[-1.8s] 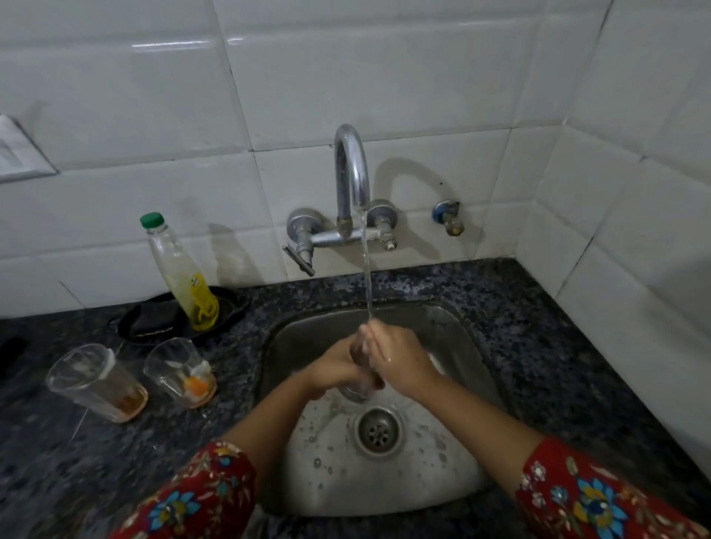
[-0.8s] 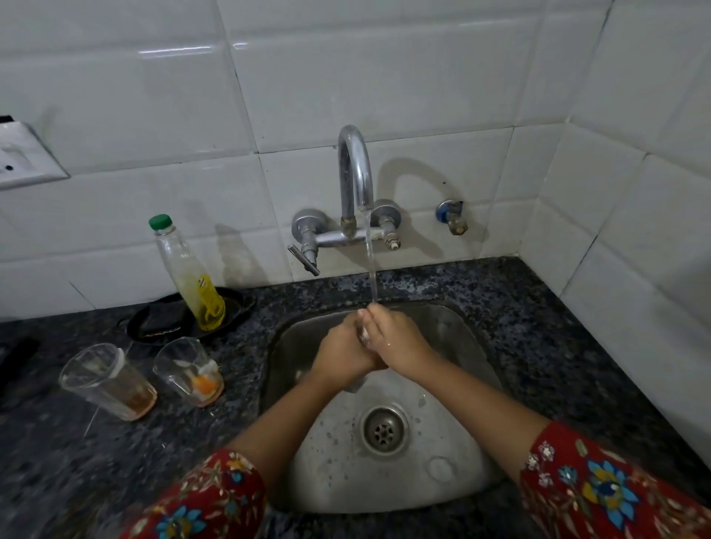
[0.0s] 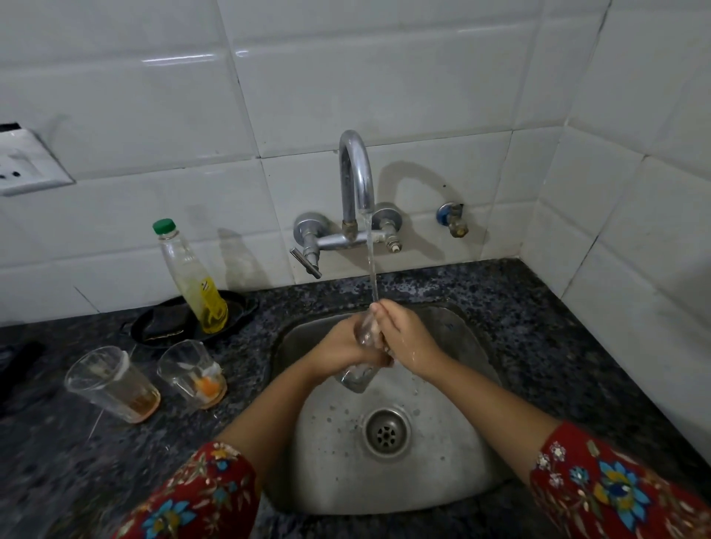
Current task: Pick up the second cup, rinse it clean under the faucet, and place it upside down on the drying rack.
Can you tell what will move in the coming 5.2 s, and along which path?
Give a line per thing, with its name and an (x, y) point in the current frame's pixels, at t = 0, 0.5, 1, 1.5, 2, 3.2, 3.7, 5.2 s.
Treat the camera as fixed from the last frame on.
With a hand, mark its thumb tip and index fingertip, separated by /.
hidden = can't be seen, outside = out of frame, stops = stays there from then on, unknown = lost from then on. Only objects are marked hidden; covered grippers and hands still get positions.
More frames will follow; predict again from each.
clear drinking glass: (363, 356) (357, 400) (360, 349) (359, 332) (364, 322) (360, 358) (358, 352) (401, 347)
left hand: (387, 361)/(388, 340) (386, 374)/(384, 376) (348, 325)/(379, 330) (368, 298)/(372, 318) (385, 316)/(383, 322) (382, 366)/(382, 336) (381, 356)/(388, 340) (339, 286)/(297, 244)
right hand: (371, 306)/(374, 328) (371, 344)/(370, 358) (361, 329)/(364, 303) (394, 351)/(383, 304) (367, 368)/(369, 354) (386, 323)/(374, 319) (370, 310)/(373, 326) (383, 374)/(384, 320)

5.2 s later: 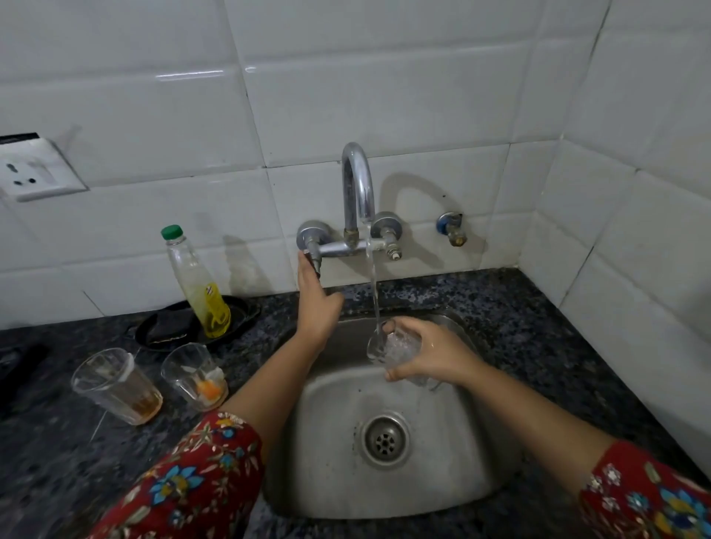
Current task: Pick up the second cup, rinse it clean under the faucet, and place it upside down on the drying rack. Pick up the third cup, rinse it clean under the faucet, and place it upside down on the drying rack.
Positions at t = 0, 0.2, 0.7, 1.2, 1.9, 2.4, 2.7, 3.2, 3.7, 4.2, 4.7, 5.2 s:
clear drinking glass: (400, 352) (406, 367) (403, 376) (399, 373) (252, 338) outside outside outside outside outside stops
left hand: (340, 292)/(300, 251) (341, 300)/(312, 248) (370, 367)/(385, 376) (375, 394)/(387, 395) (175, 355)/(192, 352) outside outside outside outside outside outside (61, 438)/(83, 429)
right hand: (381, 378)/(383, 325) (392, 396)/(382, 334) (406, 408)/(385, 357) (370, 395)/(385, 331) (265, 309)/(259, 331) outside outside outside outside outside outside (175, 411)/(225, 367)

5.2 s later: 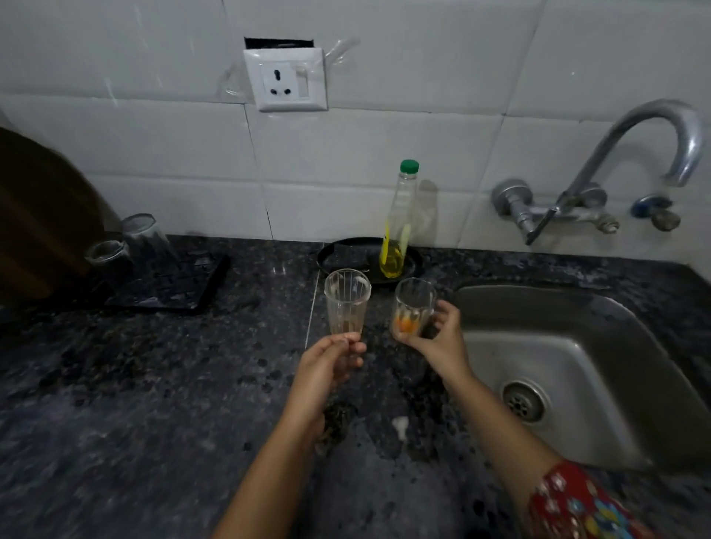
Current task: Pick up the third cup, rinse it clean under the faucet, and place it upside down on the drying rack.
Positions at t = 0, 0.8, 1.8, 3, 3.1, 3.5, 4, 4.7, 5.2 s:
short clear drinking glass: (412, 310) (561, 319) (608, 315) (582, 320) (581, 316) (589, 306) (584, 309) (586, 317) (590, 319)
left hand: (345, 339)/(362, 335) (498, 298)/(492, 292) (542, 223)/(546, 244) (590, 350)/(580, 313) (586, 342)/(587, 312) (601, 339)/(597, 297) (601, 337)/(593, 301) (601, 347)/(592, 314) (604, 338)/(596, 312)
right hand: (397, 337)/(433, 306) (535, 343)/(562, 303) (593, 337)/(596, 307) (607, 326)/(600, 332) (604, 325)/(593, 331) (610, 322)/(606, 326) (614, 311)/(593, 316) (612, 323)/(595, 324) (601, 337)/(581, 331)

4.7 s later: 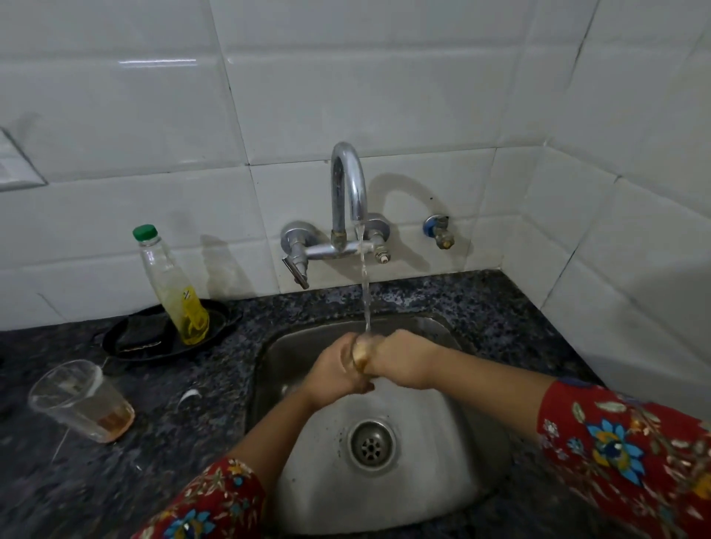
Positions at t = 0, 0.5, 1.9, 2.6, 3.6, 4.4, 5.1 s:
short clear drinking glass: (360, 356) (362, 358) (353, 353) (358, 361) (340, 406) (361, 345) (353, 351)
left hand: (375, 386)/(372, 350) (374, 376)/(367, 349) (368, 373)/(362, 346) (376, 379)/(366, 353) (317, 425)/(324, 382) (380, 371)/(368, 342) (377, 362)/(374, 338)
right hand: (384, 357)/(377, 360) (378, 374)/(366, 369) (371, 374)/(367, 380) (373, 386)/(374, 389) (357, 413)/(345, 406) (365, 325)/(370, 338) (355, 308)/(357, 326)

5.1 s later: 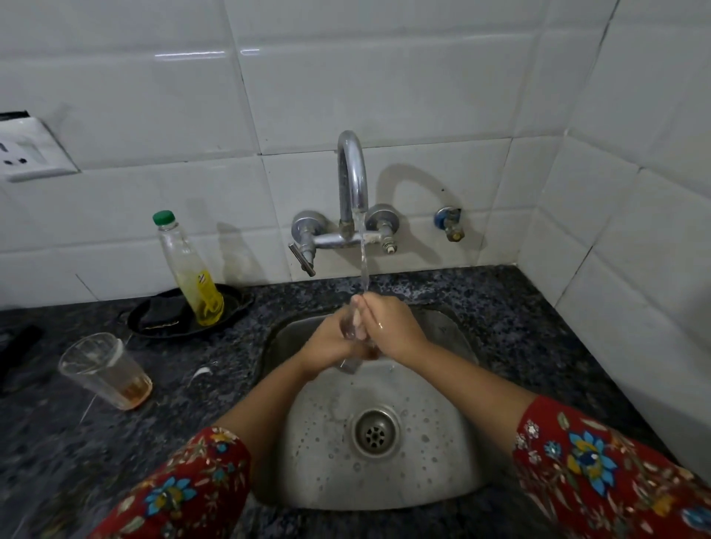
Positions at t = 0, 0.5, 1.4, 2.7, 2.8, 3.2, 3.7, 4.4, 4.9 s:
short clear drinking glass: (353, 338) (351, 335) (351, 332) (344, 389) (338, 407) (346, 347) (361, 326) (359, 314) (364, 320)
left hand: (377, 350)/(375, 326) (369, 350)/(371, 333) (371, 345)/(374, 328) (377, 383)/(356, 342) (369, 384)/(359, 381) (330, 322)/(363, 331) (355, 295)/(378, 306) (372, 296)/(365, 302) (374, 293)/(373, 298)
right hand: (356, 296)/(358, 314) (356, 296)/(357, 317) (364, 293)/(366, 313) (363, 330)/(362, 353) (366, 361)/(367, 375) (358, 352)/(363, 315) (385, 343)/(365, 297) (357, 348)/(372, 322) (360, 358)/(359, 350)

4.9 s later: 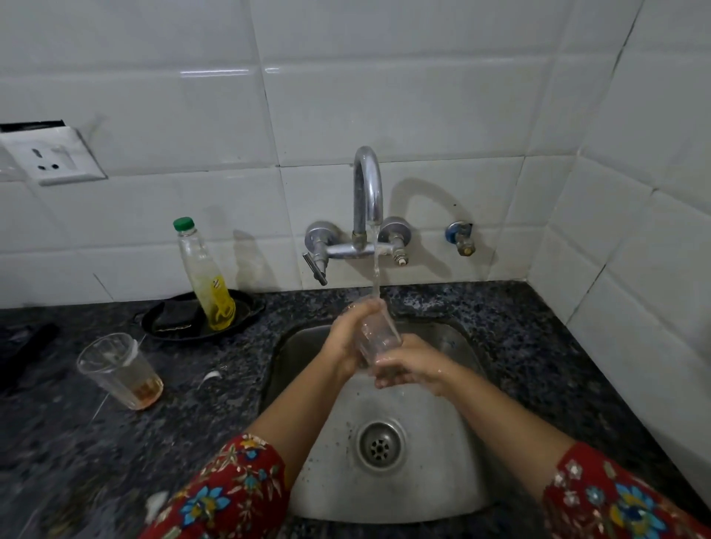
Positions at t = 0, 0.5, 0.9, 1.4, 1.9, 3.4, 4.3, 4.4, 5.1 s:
short clear drinking glass: (374, 331) (354, 319) (369, 334) (379, 343) (357, 344) (367, 340) (404, 353) (409, 357) (400, 359)
left hand: (386, 304)/(384, 310) (335, 310)/(363, 322) (382, 313)/(375, 322) (397, 331)/(398, 326) (374, 363)/(379, 330) (379, 359)/(378, 329) (338, 286)/(301, 249) (338, 288)/(305, 248) (374, 351)/(381, 348)
right hand: (369, 369)/(369, 361) (332, 330)/(360, 293) (375, 368)/(390, 337) (366, 383)/(363, 376) (382, 344)/(370, 339) (384, 349)/(370, 348) (400, 384)/(401, 327) (412, 390)/(405, 335) (404, 390)/(393, 326)

